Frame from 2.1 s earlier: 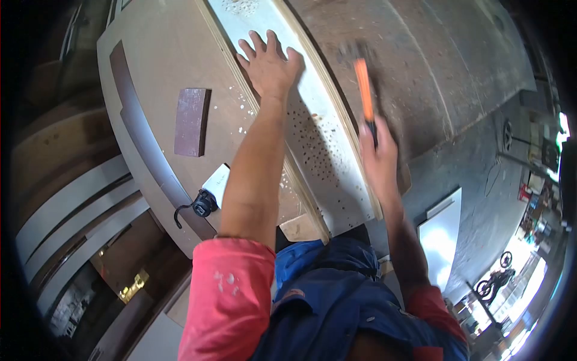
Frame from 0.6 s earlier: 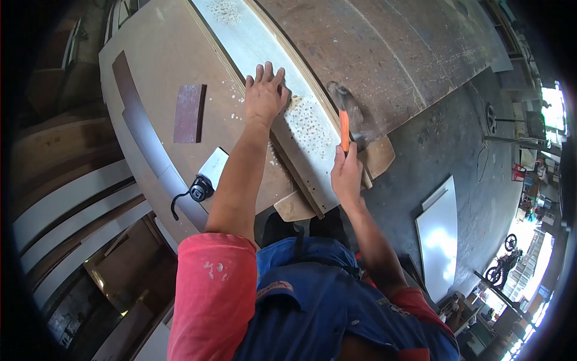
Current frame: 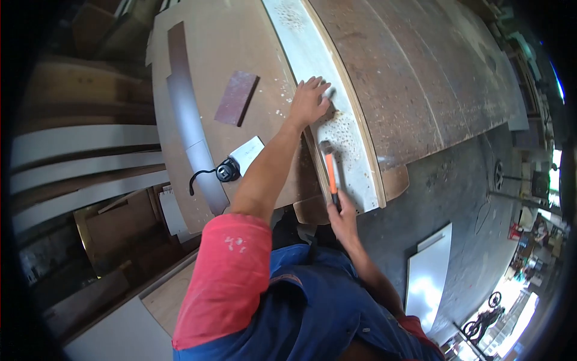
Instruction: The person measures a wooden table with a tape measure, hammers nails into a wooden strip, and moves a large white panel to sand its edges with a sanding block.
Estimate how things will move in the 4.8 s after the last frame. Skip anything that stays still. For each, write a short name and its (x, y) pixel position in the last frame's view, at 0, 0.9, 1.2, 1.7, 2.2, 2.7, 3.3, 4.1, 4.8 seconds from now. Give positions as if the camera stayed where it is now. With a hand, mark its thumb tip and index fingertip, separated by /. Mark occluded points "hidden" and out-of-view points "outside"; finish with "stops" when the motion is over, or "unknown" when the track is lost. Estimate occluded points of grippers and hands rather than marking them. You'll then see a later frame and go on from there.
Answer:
orange-handled claw hammer: (331, 172) (268, 117) (268, 117) hidden hidden hidden hidden hidden hidden
left hand: (325, 98)/(330, 83) (249, 152)/(239, 135) (350, 203)/(358, 190) (407, 208)/(410, 201) (398, 211)/(395, 207) (443, 176)/(439, 176) (480, 199)/(478, 198) (492, 203)/(491, 202) (483, 225)/(479, 224)
right hand: (330, 199)/(331, 187) (355, 205)/(352, 198) (371, 265)/(369, 264) (345, 267)/(341, 264) (419, 264)/(417, 262) (428, 255)/(425, 254) (448, 244)/(445, 242) (468, 228)/(465, 226) (461, 238)/(459, 235)

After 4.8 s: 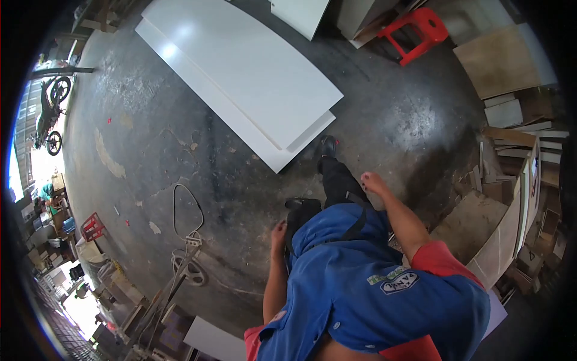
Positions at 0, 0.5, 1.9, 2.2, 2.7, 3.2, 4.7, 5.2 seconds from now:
large white laminated plywood panel: (242, 72) (242, 72) (268, 91) (267, 87) (247, 86) (206, 79) (260, 111) (259, 148)
left hand: (286, 222)/(284, 216) (285, 219)/(271, 212) (255, 202)/(249, 198) (258, 200)/(252, 196) (260, 201)/(253, 197) (199, 173)/(203, 170) (219, 263)/(233, 251) (180, 290)/(196, 290)
right hand: (361, 174)/(361, 176) (323, 121)/(320, 127) (312, 121)/(311, 124) (312, 119)/(313, 122) (308, 122)/(303, 125) (265, 143)/(261, 146) (341, 292)/(340, 258) (222, 270)/(229, 235)

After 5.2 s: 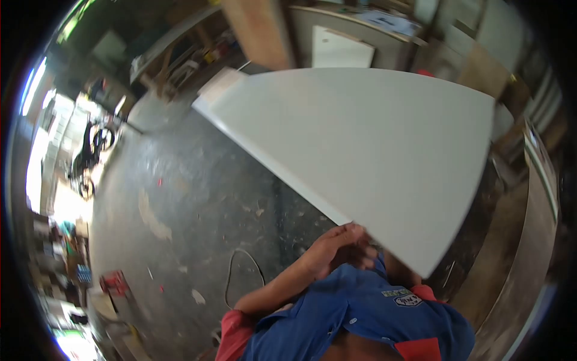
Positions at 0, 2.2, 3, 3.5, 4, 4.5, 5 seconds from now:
large white laminated plywood panel: (370, 144) hidden outside (102, 63) (88, 86) hidden hidden

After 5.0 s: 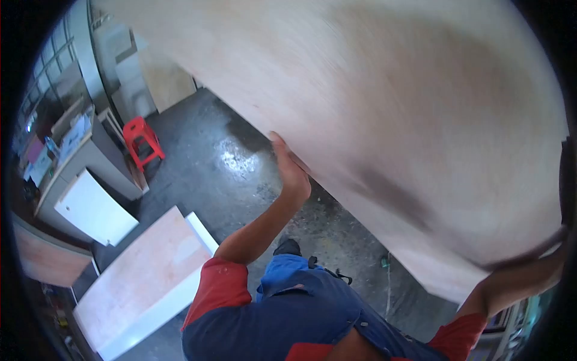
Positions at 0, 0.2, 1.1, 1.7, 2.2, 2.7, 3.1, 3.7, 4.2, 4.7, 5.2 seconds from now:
large white laminated plywood panel: (406, 126) (413, 114) (409, 112) (363, 119) (366, 122) (350, 168) (361, 164) (335, 135) (323, 127) (311, 119) (307, 113)
left hand: (269, 133)/(289, 121) (325, 127)/(336, 127) (374, 106)/(380, 113) (363, 86)/(361, 90) (319, 36)/(311, 34) (280, 97)/(288, 99) (287, 102)/(295, 110) (292, 105)/(292, 117) (254, 86)/(247, 89) (245, 72)/(243, 66) (242, 62)/(243, 60)

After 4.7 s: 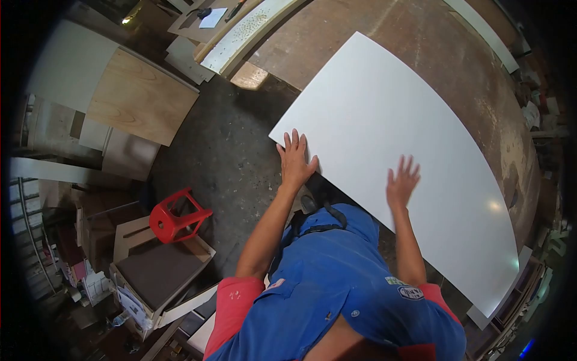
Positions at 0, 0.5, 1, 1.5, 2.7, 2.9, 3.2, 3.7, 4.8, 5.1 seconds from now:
large white laminated plywood panel: (410, 158) (407, 156) (421, 175) stops
maroon sanding block: outside outside outside outside (301, 230) (320, 273) (357, 302) hidden (427, 329) hidden
left hand: (313, 155)/(301, 132) (292, 110)/(289, 98) (225, 11)/(226, 7) outside (269, 214)/(290, 214) (295, 246)/(323, 246) (399, 203)/(414, 190) unknown
right hand: (392, 168)/(405, 154) (343, 94)/(350, 79) (317, 95)/(336, 88) (307, 84)/(333, 80) (299, 233)/(322, 241) (325, 287)/(335, 279) (362, 315)/(365, 303) (318, 289)/(308, 286) (430, 327)/(425, 327) (425, 338)/(419, 338)

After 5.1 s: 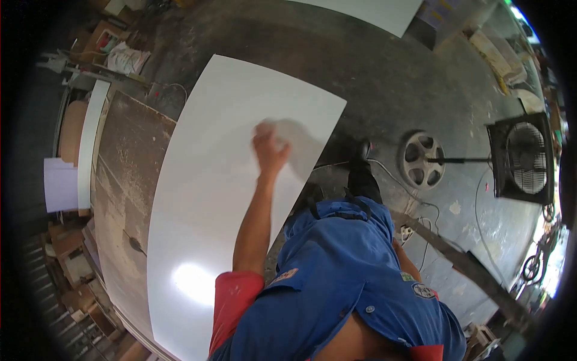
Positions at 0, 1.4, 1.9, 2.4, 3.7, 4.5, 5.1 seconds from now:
maroon sanding block: hidden (264, 70) (237, 58) (270, 67) (326, 88) (320, 89) (305, 82)
left hand: (285, 142)/(273, 123) (212, 130)/(195, 144) unknown
right hand: (389, 247)/(392, 248) (258, 65)/(256, 67) (223, 51)/(226, 53) (256, 62)/(257, 64) (314, 83)/(309, 81) (317, 87)/(312, 83) (304, 83)/(300, 75)

